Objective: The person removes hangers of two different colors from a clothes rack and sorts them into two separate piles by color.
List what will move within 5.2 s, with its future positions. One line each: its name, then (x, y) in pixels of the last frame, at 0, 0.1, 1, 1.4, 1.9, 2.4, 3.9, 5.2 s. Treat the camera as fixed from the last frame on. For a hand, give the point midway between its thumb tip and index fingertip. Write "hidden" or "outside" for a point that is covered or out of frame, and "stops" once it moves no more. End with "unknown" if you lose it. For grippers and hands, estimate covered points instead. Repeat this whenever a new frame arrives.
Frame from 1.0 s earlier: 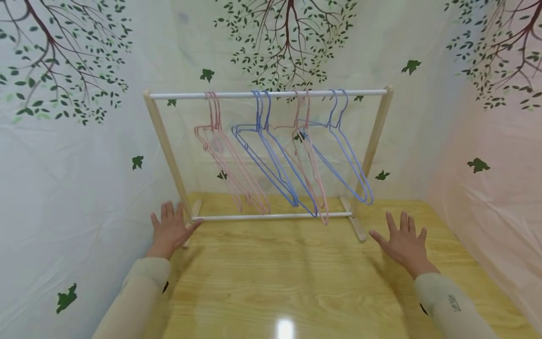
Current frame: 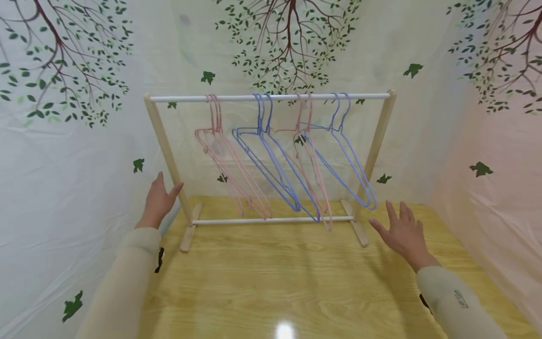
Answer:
light blue wire hanger: (344, 158) (344, 158) (344, 158) (344, 158) (344, 158) (345, 157) (374, 152) (403, 177)
left hand: (172, 178) (171, 175) (177, 170) stops
right hand: (381, 211) (381, 208) (389, 181) (380, 162) (362, 154) (355, 160) (392, 164) (428, 201)

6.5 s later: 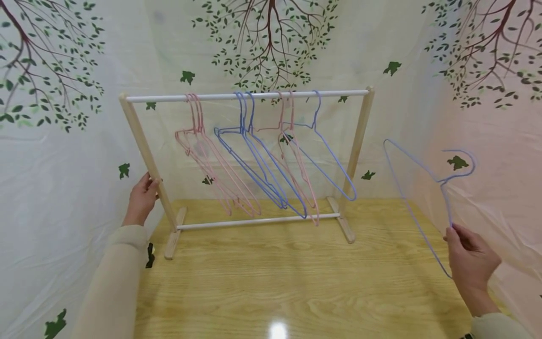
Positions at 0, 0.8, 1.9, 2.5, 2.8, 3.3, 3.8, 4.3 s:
light blue wire hanger: (428, 200) (395, 235) (396, 246) (371, 238) stops
right hand: (452, 225) (413, 243) (422, 241) (415, 224) (401, 201) (371, 163) (343, 154) (336, 159)

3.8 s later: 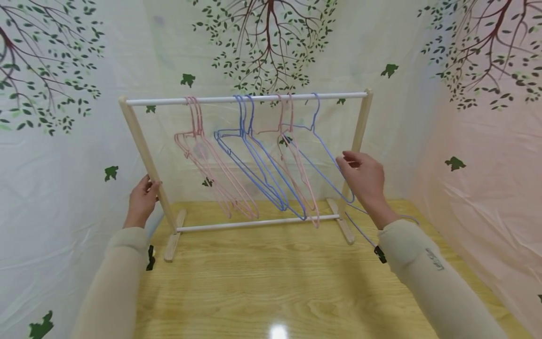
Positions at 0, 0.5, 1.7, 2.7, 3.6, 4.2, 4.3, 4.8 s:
light blue wire hanger: (318, 154) (319, 155) (327, 143) (361, 155) (422, 165) (441, 189) (437, 197) (413, 226)
right hand: (341, 156) (335, 160) (349, 156) (388, 179) (455, 202) (469, 218) (462, 222) (428, 240)

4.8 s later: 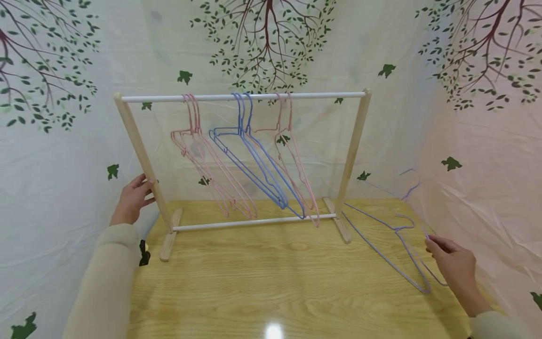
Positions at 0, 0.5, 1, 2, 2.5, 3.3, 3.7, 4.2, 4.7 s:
light blue wire hanger: (410, 226) (390, 237) (390, 241) (376, 235) stops
pink wire hanger: (296, 163) (296, 163) (296, 163) (296, 163) (296, 163) (296, 163) (296, 163) (307, 162) (316, 156)
right hand: (424, 239) (410, 248) (416, 250) (388, 208) (353, 184) (310, 150) (296, 152) (311, 153) (326, 150)

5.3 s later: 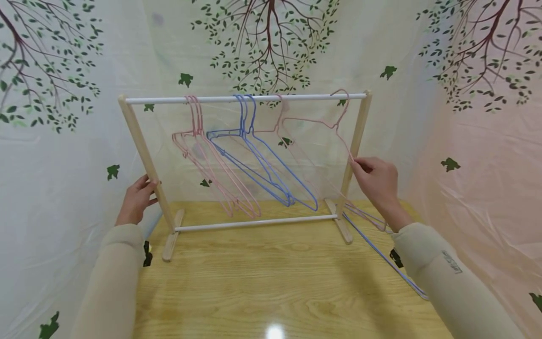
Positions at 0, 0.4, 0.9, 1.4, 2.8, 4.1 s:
pink wire hanger: (335, 160) (349, 174) (358, 199) (357, 236) (333, 271) (329, 271)
right hand: (353, 162) (369, 179) (379, 204) (381, 236) (362, 263) (351, 213)

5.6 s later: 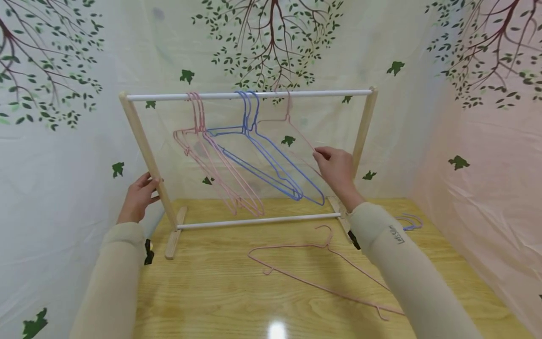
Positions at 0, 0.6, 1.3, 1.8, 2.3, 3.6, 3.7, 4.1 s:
pink wire hanger: (295, 148) (320, 154) (354, 201) (355, 224) (356, 248) (344, 263) (342, 264) (337, 269)
right hand: (315, 151) (348, 162) (384, 208) (384, 227) (383, 250) (371, 264) (370, 265) (366, 270)

